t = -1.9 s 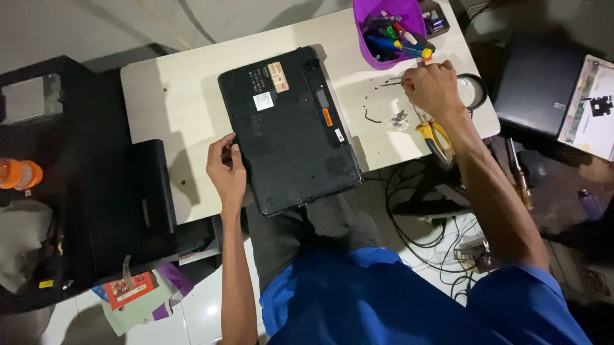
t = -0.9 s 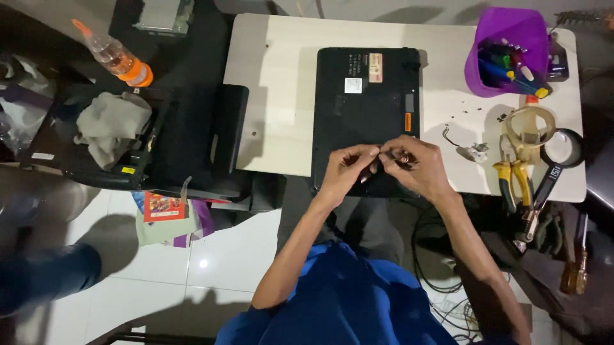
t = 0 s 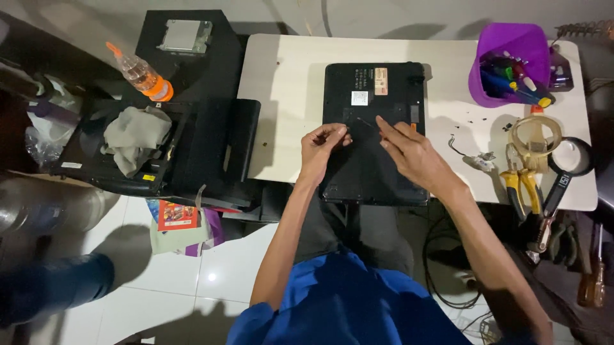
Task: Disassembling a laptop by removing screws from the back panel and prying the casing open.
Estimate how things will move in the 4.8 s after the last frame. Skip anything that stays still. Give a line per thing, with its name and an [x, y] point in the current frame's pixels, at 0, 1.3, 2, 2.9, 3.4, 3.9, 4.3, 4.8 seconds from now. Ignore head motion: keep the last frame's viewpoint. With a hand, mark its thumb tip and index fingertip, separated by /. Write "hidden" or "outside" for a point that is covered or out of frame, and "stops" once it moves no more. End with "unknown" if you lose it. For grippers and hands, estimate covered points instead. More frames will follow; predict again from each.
small orange-handled screwdriver: [382, 132] [355, 181] [318, 192] hidden hidden hidden hidden hidden
left hand: [345, 130]/[345, 128] [329, 179]/[330, 176] [315, 199]/[318, 195] [315, 201]/[318, 190] [318, 200]/[317, 193] [321, 201]/[316, 192] [322, 199]/[316, 193] [317, 198]/[300, 198]
right hand: [386, 143]/[376, 123] [359, 182]/[359, 178] [324, 188]/[325, 184] [317, 188]/[317, 180] [308, 190]/[312, 180] [330, 182]/[320, 172] [317, 183]/[327, 181] [321, 192]/[315, 184]

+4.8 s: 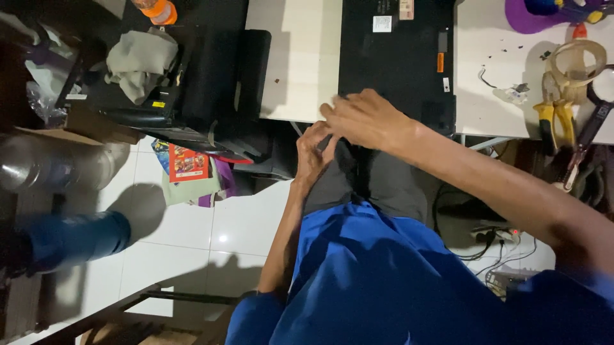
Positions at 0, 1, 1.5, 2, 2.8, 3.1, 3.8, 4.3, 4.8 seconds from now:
left hand: [341, 131]/[327, 124] [346, 132]/[345, 131] [346, 134]/[346, 131] [344, 131]/[343, 134] [343, 133]/[345, 130] stops
right hand: [344, 127]/[338, 117] [333, 121]/[351, 125] [337, 125]/[338, 116] [333, 118]/[351, 122] [343, 123]/[342, 116] [335, 126]/[339, 116] [333, 119]/[347, 119] [335, 121]/[349, 120] [340, 120]/[352, 120]

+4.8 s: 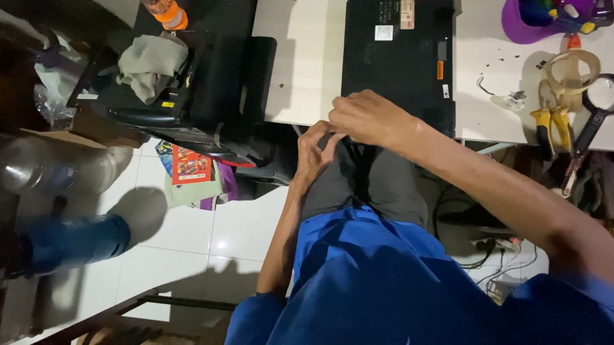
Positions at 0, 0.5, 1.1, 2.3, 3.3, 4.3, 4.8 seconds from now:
left hand: [343, 133]/[339, 132] [346, 137]/[342, 133] [343, 136]/[343, 134] [350, 139]/[348, 155] [356, 134]/[352, 151] [345, 141]/[327, 133] [352, 134]/[351, 132]
right hand: [338, 123]/[350, 123] [340, 126]/[357, 129] [332, 125]/[348, 125] [341, 126]/[341, 120] [342, 125]/[343, 120] [347, 118]/[365, 113] [367, 126]/[375, 122]

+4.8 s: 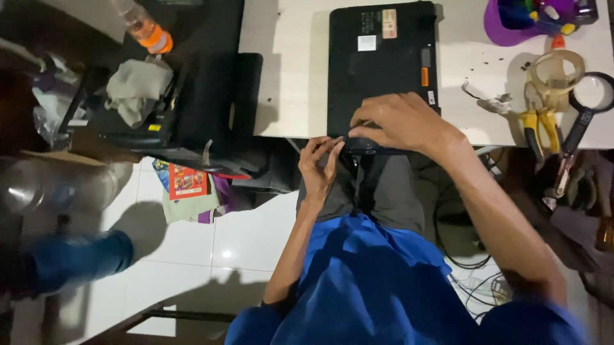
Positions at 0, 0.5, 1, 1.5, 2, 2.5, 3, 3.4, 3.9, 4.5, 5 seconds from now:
black laptop: [384, 77] [384, 77] [396, 98] [398, 96] [387, 107] [369, 107] [364, 107] [366, 103] [360, 114] stops
small orange-handled screwdriver: [355, 130] [444, 138] [465, 172] [483, 160] [511, 120] [482, 65] [464, 58] [478, 54] [443, 168] [453, 180] [463, 155]
left hand: [342, 141]/[341, 139] [399, 120]/[405, 121] [369, 19]/[368, 34] [364, 4]/[362, 21] [300, 60]/[308, 78] [280, 104]/[291, 117] [286, 107]/[297, 119] [295, 112]/[301, 116] [414, 155]/[421, 149] [425, 164]/[438, 156] [435, 145]/[443, 146]
right hand: [354, 133]/[363, 129] [449, 144]/[437, 145] [439, 167]/[439, 179] [445, 151]/[460, 169] [476, 114]/[489, 130] [453, 69]/[468, 79] [441, 67]/[453, 75] [447, 68]/[463, 76] [417, 165]/[425, 170] [433, 176]/[434, 180] [435, 157]/[439, 158]

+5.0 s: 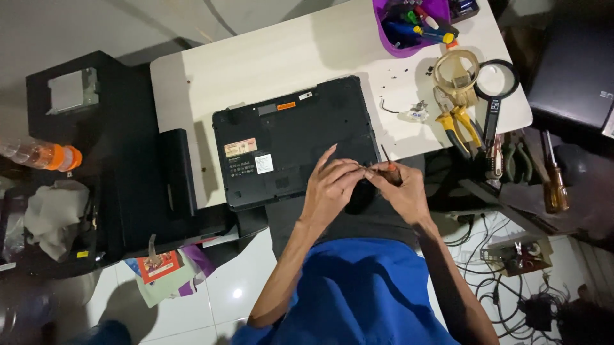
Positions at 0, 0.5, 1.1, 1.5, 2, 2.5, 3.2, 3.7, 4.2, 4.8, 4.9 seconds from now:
small orange-handled screwdriver: [391, 167] [407, 111] [388, 102] [383, 99] [373, 107] [364, 112] hidden hidden hidden [370, 112] [369, 115]
left hand: [361, 169]/[367, 169] [363, 109]/[367, 105] [364, 113]/[367, 110] [362, 115]/[366, 111] [352, 121]/[367, 121] [348, 118]/[363, 121] [366, 123]/[365, 118] [362, 123]/[361, 121] [360, 125]/[356, 126] stops
right hand: [367, 176]/[372, 175] [406, 117]/[405, 107] [394, 105]/[393, 99] [386, 102]/[387, 93] [378, 103]/[379, 103] [369, 106]/[370, 104] [372, 107]/[370, 96] [368, 112]/[366, 99] [364, 107]/[366, 105] [377, 115]/[380, 99] [374, 113]/[383, 103]

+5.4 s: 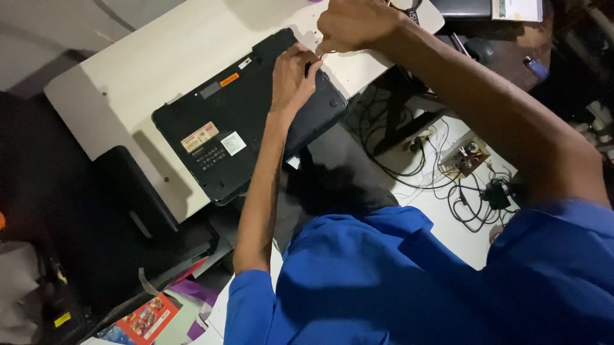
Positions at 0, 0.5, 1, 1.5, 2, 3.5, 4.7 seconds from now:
small orange-handled screwdriver: [320, 52] [322, 46] hidden hidden hidden [404, 64] [407, 63]
left hand: [319, 62]/[317, 65] [321, 61]/[316, 66] [320, 62]/[315, 65] [321, 62]/[320, 63] [322, 65]/[318, 63] [355, 10]/[354, 7] [359, 10]/[365, 1]
right hand: [323, 51]/[337, 33] [325, 49]/[331, 35] [322, 49]/[335, 40] [328, 47]/[335, 40] [331, 48]/[337, 43] [395, 63]/[399, 59] [399, 62]/[403, 59]

